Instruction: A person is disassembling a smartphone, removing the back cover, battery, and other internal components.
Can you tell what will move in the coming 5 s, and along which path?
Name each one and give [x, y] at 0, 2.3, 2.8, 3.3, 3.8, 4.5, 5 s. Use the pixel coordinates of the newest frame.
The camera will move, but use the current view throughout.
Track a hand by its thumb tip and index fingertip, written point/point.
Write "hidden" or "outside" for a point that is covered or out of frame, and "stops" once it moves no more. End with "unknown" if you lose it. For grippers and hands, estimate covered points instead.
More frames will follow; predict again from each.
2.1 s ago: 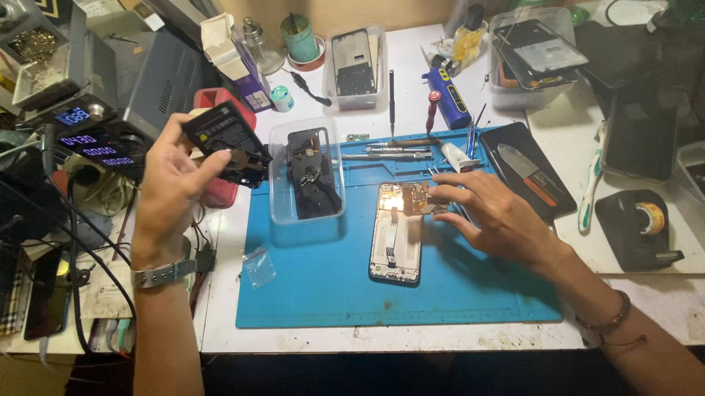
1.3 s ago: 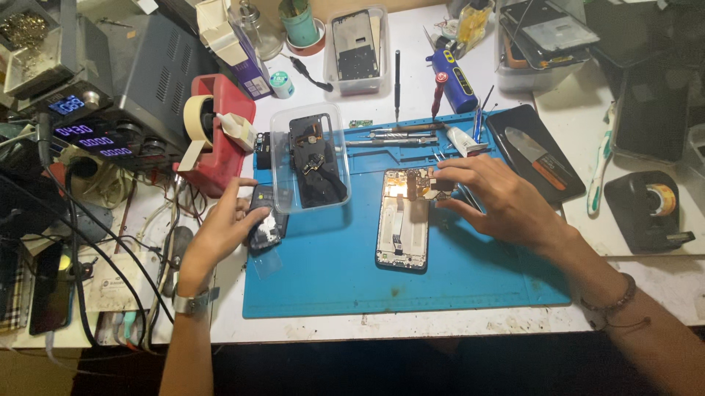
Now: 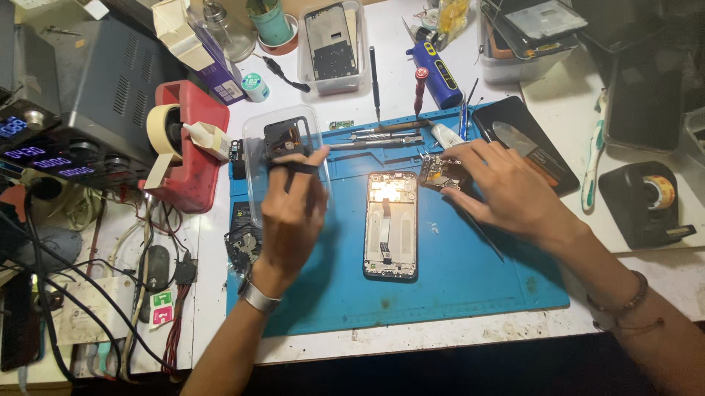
phone motherboard: [444, 174] hidden [442, 182] [438, 188] [470, 157] [512, 108] [425, 187]
open smartphone frame: [391, 227] [391, 227] [403, 227] [404, 226] [414, 222] [425, 221] [423, 227]
black flex cable with small charging board: [293, 167] [305, 191] stops
left hand: [313, 177]/[330, 148] [352, 228]/[381, 180] [369, 228]/[380, 166] [392, 226]/[374, 176] [411, 244]/[401, 185] [428, 252]/[406, 183] [433, 245]/[409, 190]
right hand: [446, 192]/[444, 158] [697, 117]/[684, 112] [454, 181]/[440, 182] [453, 183]/[434, 183] [485, 162]/[471, 156] [527, 134]/[528, 115] [459, 185]/[457, 170]

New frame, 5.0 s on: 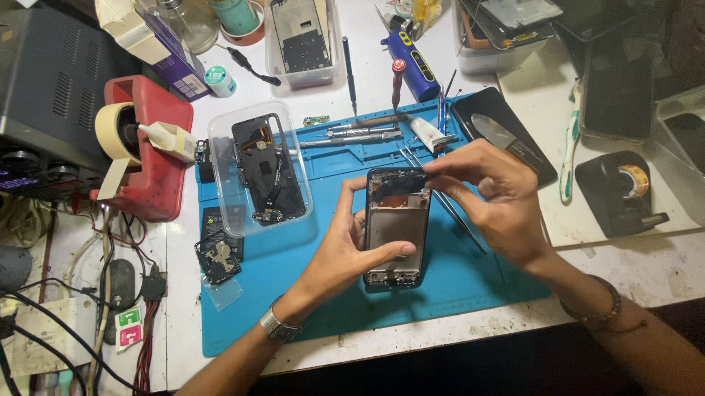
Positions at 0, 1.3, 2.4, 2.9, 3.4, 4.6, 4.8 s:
phone motherboard: [398, 185] [386, 194] [392, 191] [394, 193] [388, 196] [400, 205] [403, 209]
open smartphone frame: [397, 229] [389, 233] [393, 230] [394, 231] [390, 234] [401, 239] [402, 242]
left hand: [409, 245]/[383, 188] [372, 208]/[383, 192] [388, 229]/[377, 179] [398, 239]/[388, 177] [372, 204]/[383, 201] [381, 220]/[399, 194] [383, 228]/[401, 200]
right hand: [433, 181]/[429, 166] [413, 196]/[409, 174] [407, 212]/[416, 169] [408, 215]/[416, 172] [409, 225]/[416, 160] [422, 201]/[406, 190] [417, 200]/[406, 194]

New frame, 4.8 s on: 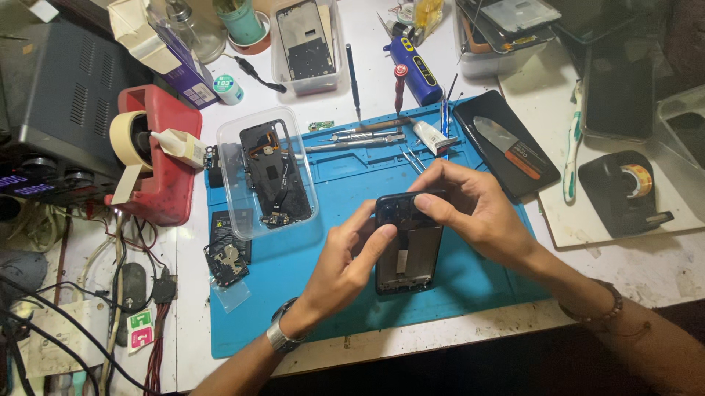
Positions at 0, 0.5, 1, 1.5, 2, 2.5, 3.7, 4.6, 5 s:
phone motherboard: [408, 211] [407, 228] [385, 209] [385, 213] [393, 221] [394, 223] [377, 191] [388, 181] [412, 181]
open smartphone frame: [408, 243] [406, 246] [386, 224] [386, 226] [392, 228] [394, 233] [386, 235] [392, 227] [420, 231]
left hand: [389, 229]/[405, 202] [387, 245]/[404, 219] [371, 231]/[380, 201] [370, 234]/[378, 205] [379, 242]/[385, 210] [379, 250]/[381, 215] [359, 204]/[370, 177] [376, 242]/[375, 180] [407, 239]/[406, 214]
right hand: [422, 202]/[411, 196] [419, 216]/[414, 211] [396, 200]/[393, 198] [402, 205]/[392, 199] [406, 214]/[399, 209] [405, 217]/[397, 209] [402, 185]/[398, 187] [389, 150]/[396, 110] [226, 230]/[213, 233]

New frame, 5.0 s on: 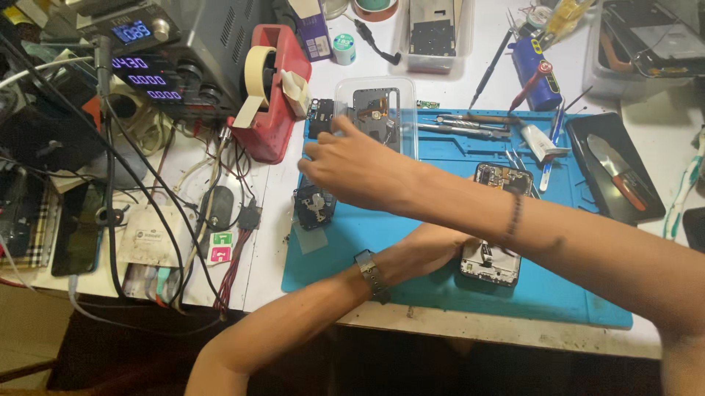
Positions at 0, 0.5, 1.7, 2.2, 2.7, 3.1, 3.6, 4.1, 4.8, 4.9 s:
black phone battery: [314, 187] [318, 178] [511, 196] [482, 210] [493, 216] [499, 222] [497, 220] [497, 216] [515, 193] [527, 189]
phone motherboard: [503, 180] hidden [492, 150] [493, 158] [504, 162] [513, 170] [510, 168] [508, 162] [530, 137] [547, 131]
open smartphone frame: [496, 231] [494, 251] [485, 191] [489, 195] [498, 201] [504, 208] [502, 206] [501, 202] [520, 179] [534, 173]
left hand: [482, 235]/[484, 212] [507, 248]/[498, 189] [513, 224]/[460, 142] [499, 208]/[464, 148] [502, 210]/[483, 154] [509, 216]/[493, 158] [506, 215]/[489, 158] [507, 212]/[488, 152] [481, 189]/[484, 137] [476, 193]/[474, 132]
right hand: [335, 175]/[322, 175] [329, 171]/[297, 178] [545, 195]/[546, 191] [517, 211]/[527, 197] [529, 198]/[532, 182] [540, 191]/[540, 190] [542, 193]/[537, 185] [535, 201]/[547, 155] [540, 197]/[534, 160] [551, 191]/[546, 154]

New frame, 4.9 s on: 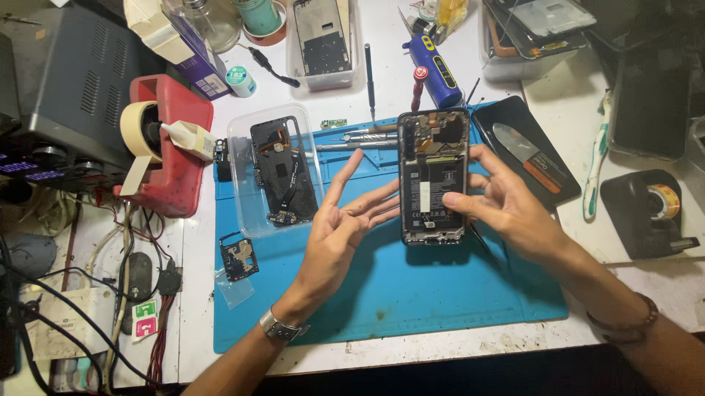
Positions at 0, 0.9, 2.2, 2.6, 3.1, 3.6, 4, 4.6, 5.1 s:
black phone battery: [433, 195] [429, 206] [388, 253] stops
phone motherboard: [434, 134] [416, 146] [373, 205] stops
open smartphone frame: [434, 178] [425, 192] [387, 246] stops
black phone back cover: [284, 171] [284, 171] [268, 161] [247, 150] [265, 158] [243, 139] [234, 144] [266, 130] [255, 128]
left hand: [368, 218]/[358, 152] [368, 218]/[381, 178] [266, 155]/[239, 121] [242, 142]/[230, 108] [250, 136]/[237, 108] [229, 131]/[206, 108] [217, 129]/[195, 104] [226, 133]/[222, 111] [235, 137]/[233, 119]
right hand: [446, 197]/[439, 158] [440, 209]/[431, 176] [411, 237]/[402, 210] [408, 238]/[402, 206] [351, 174]/[358, 179] [257, 180]/[279, 138] [282, 156]/[274, 156] [288, 139]/[289, 134] [361, 150]/[351, 148]

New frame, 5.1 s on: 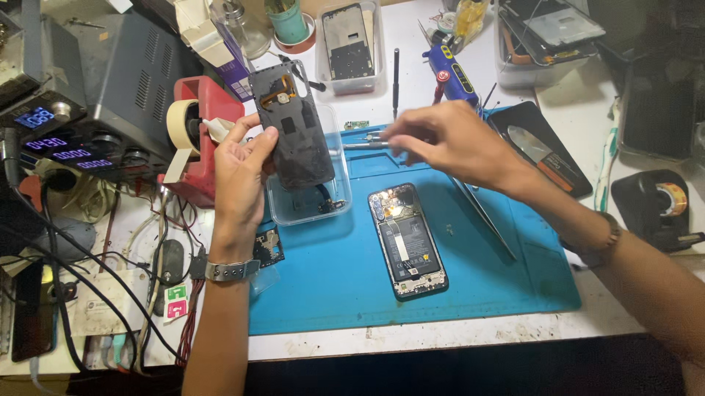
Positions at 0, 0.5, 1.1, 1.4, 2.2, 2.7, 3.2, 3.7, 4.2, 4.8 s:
right hand: [392, 143]/[382, 142] [435, 192]/[456, 203] [623, 82]/[565, 168] [640, 81]/[572, 169] [651, 75]/[581, 160] [649, 76]/[581, 163] [645, 78]/[579, 165] [673, 72]/[544, 39] [670, 72]/[538, 43] [661, 78]/[531, 47]

